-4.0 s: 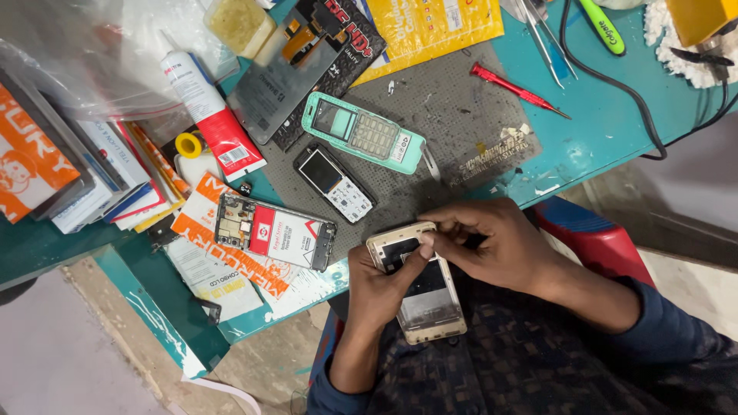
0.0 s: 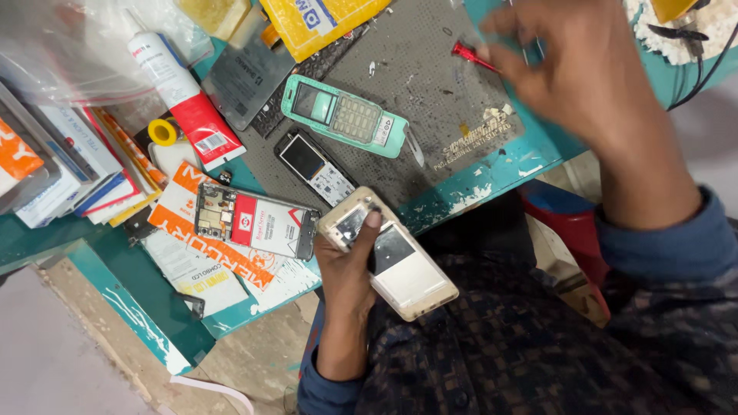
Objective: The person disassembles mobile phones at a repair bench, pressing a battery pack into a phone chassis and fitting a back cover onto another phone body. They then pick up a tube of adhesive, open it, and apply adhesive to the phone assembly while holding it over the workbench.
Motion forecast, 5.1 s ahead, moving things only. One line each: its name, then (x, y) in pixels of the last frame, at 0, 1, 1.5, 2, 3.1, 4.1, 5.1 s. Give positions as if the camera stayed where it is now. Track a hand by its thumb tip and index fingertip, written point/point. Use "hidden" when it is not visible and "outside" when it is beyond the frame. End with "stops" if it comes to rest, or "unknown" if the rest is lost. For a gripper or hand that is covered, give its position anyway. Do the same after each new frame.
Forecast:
gold phone back cover: (389, 254) (314, 280) (325, 279) (340, 268) (407, 190) (408, 175) (412, 179)
red precision screwdriver: (490, 65) (616, 54) (706, 46) (491, 97) (380, 153) stops
left hand: (374, 220)/(366, 206) (276, 244)/(263, 223) (292, 242)/(278, 224) (309, 232)/(294, 213) (372, 193)/(371, 169) (383, 190)/(371, 164) (403, 196)/(382, 164)

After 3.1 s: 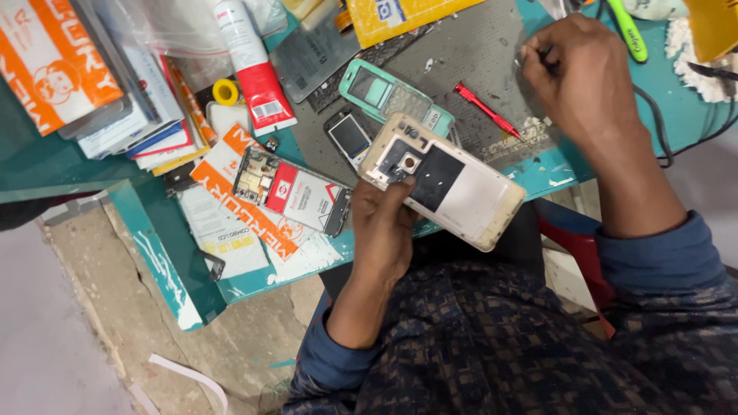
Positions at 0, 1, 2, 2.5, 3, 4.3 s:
gold phone back cover: (443, 182) (446, 168) (450, 171) stops
left hand: (409, 180)/(411, 158) (420, 179)/(412, 153) (437, 188)/(422, 155) (437, 184)/(420, 150) (444, 185)/(432, 158) (449, 188)/(439, 159)
right hand: (528, 57)/(539, 53) (510, 75)/(520, 71) (459, 139)/(467, 111) (462, 137)/(466, 113) (463, 144)/(458, 122) (465, 160)/(459, 122)

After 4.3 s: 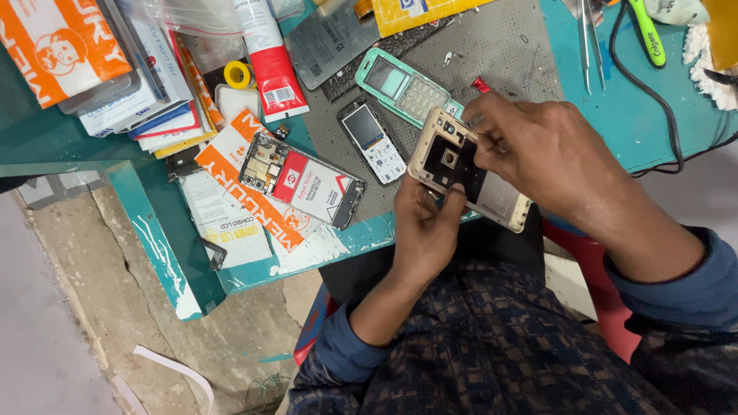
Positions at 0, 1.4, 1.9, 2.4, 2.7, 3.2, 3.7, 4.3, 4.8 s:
gold phone back cover: (468, 169) (452, 121) (462, 116) (483, 108) (474, 107) (464, 110) (440, 118) (430, 125) (451, 105)
smartphone body with red and white battery: (302, 180) (302, 178) (301, 169) (271, 168) (281, 156) (363, 150) (392, 143) (394, 132) (381, 138)
left hand: (461, 185)/(452, 155) (344, 178)/(236, 177) (341, 176)/(212, 154) (287, 187)/(259, 154) (295, 188)/(279, 124) (322, 143)/(373, 118) (417, 163)/(363, 93) (428, 151)/(371, 85) (406, 166)/(381, 115)
right hand: (480, 156)/(477, 117) (473, 171)/(444, 111) (504, 154)/(449, 122) (549, 111)/(471, 98) (536, 112)/(463, 99) (524, 120)/(452, 98) (490, 130)/(436, 114) (458, 146)/(429, 116) (503, 133)/(453, 96)

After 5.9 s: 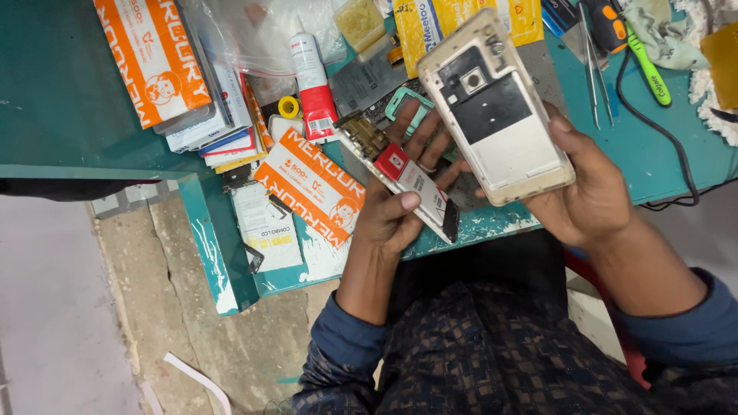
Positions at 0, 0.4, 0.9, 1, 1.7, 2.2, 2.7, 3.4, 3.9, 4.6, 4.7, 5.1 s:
gold phone back cover: (496, 108) (455, 124) (444, 135) (444, 135) (452, 134) (461, 135) (462, 128) (478, 87) (472, 93) (479, 102) (480, 103) (480, 126)
smartphone body with red and white battery: (398, 175) (419, 167) (426, 155) (427, 155) (431, 159) (444, 164) (450, 165) (475, 137) (466, 132) stops
left hand: (420, 198)/(412, 106) (443, 183)/(431, 127) (449, 167)/(434, 112) (451, 164)/(436, 114) (456, 166)/(438, 127) (473, 175)/(448, 133) (479, 181)/(451, 119) (509, 156)/(479, 78) (498, 134)/(472, 91) (505, 135)/(476, 98) (507, 134)/(478, 99) (506, 153)/(473, 107)
right hand: (560, 122)/(499, 97) (495, 131)/(461, 113) (477, 149)/(452, 123) (475, 150)/(451, 124) (477, 136)/(463, 122) (476, 120)/(478, 106) (483, 126)/(483, 104) (512, 87)/(515, 60) (490, 84)/(489, 61) (492, 99)/(485, 77) (492, 101)/(482, 79) (505, 145)/(492, 119)

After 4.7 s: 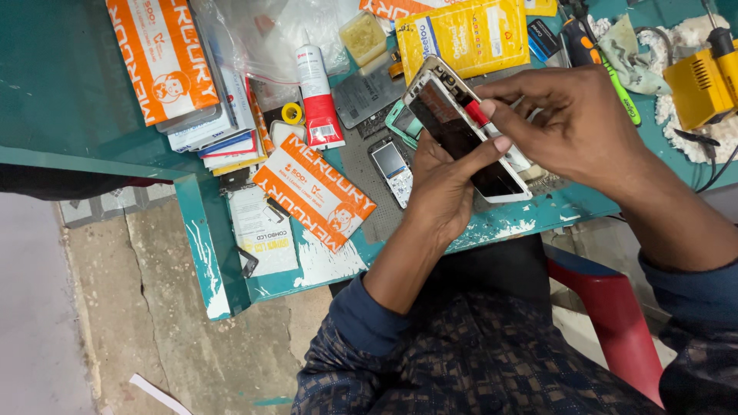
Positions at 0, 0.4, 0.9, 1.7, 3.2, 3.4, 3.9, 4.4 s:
gold phone back cover: (476, 115) (478, 135) (450, 136) (447, 131) (486, 109) stops
smartphone body with red and white battery: (467, 137) (469, 140) (442, 141) (412, 178) (404, 175) (407, 158) (415, 136) (380, 146)
left hand: (502, 143)/(475, 111) (501, 160)/(470, 118) (472, 175)/(457, 108) (419, 203)/(434, 158) (434, 194)/(404, 125) (438, 183)/(400, 127) (419, 173)/(397, 84) (397, 173)/(397, 99)
right hand: (490, 111)/(480, 92) (505, 148)/(492, 125) (480, 196)/(476, 146) (478, 158)/(468, 126) (457, 159)/(434, 156) (451, 155)/(424, 159) (433, 138)/(414, 140) (493, 94)/(471, 90)

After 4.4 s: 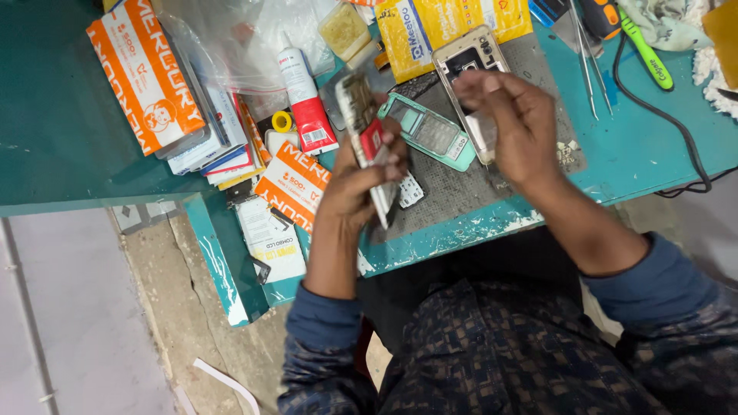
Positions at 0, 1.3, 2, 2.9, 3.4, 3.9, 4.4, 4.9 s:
smartphone body with red and white battery: (369, 148) (407, 152) (407, 177) (418, 188) (420, 208) (441, 233) (440, 221) (436, 193)
black and white keypad phone: (380, 173) (380, 173) (380, 173) (380, 173) (380, 173) (380, 173) (393, 166) (332, 176)
left hand: (388, 176)/(384, 95) (414, 166)/(415, 159) (383, 149)/(379, 139) (417, 207)/(408, 191) (424, 228)/(406, 209) (435, 303)/(427, 301) (401, 187)/(414, 177) (351, 193)/(353, 165)
right hand: (487, 77)/(463, 74) (433, 180)/(431, 167) (437, 202)/(429, 188) (444, 209)/(436, 199) (452, 219)/(437, 208) (464, 224)/(456, 206) (463, 246)/(452, 191) (462, 220)/(456, 176)

